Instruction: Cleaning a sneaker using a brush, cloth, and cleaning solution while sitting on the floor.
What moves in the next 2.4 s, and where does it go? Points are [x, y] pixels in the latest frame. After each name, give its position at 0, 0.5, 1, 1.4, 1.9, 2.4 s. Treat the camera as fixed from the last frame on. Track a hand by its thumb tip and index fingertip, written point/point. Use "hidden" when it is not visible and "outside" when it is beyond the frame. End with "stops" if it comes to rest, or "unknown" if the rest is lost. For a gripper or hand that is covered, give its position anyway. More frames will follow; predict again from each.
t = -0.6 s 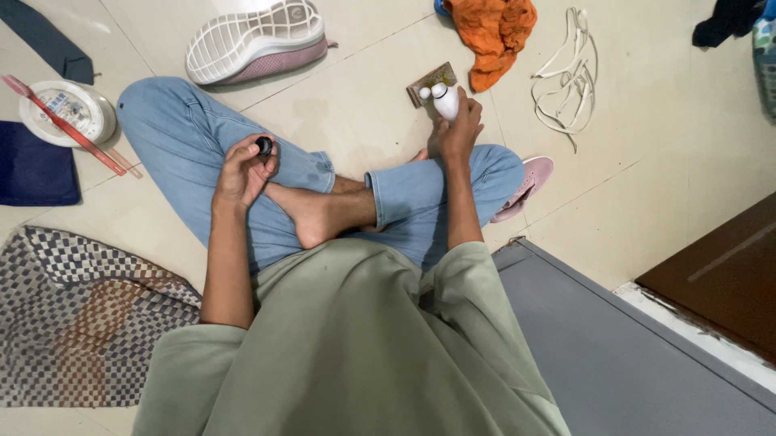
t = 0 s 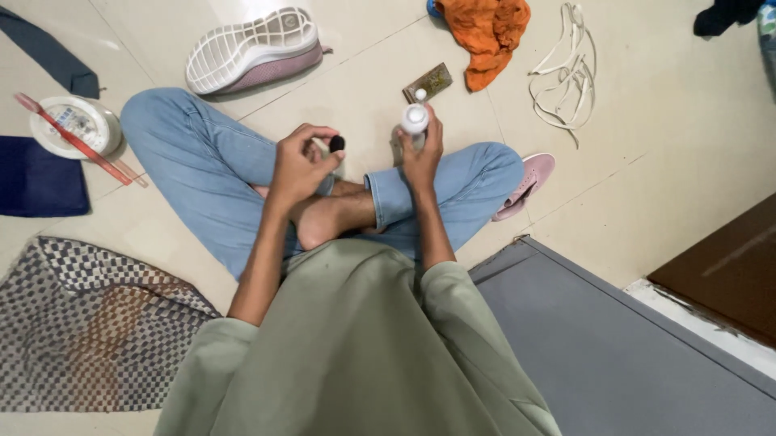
white plastic bottle: [416, 121] [367, 162] [354, 158] [356, 174] [404, 159] [505, 88]
black bottle cap: [336, 144] [361, 163] [339, 159] [336, 171] [415, 148] [529, 84]
left hand: [341, 156]/[336, 135] [364, 174]/[359, 152] [348, 168]/[327, 156] [336, 185]/[337, 160] [376, 193]/[383, 163] [237, 90]/[251, 94]
right hand: [397, 132]/[428, 104] [358, 166]/[371, 137] [352, 164]/[358, 134] [339, 192]/[341, 146] [402, 182]/[400, 144] [495, 95]/[526, 77]

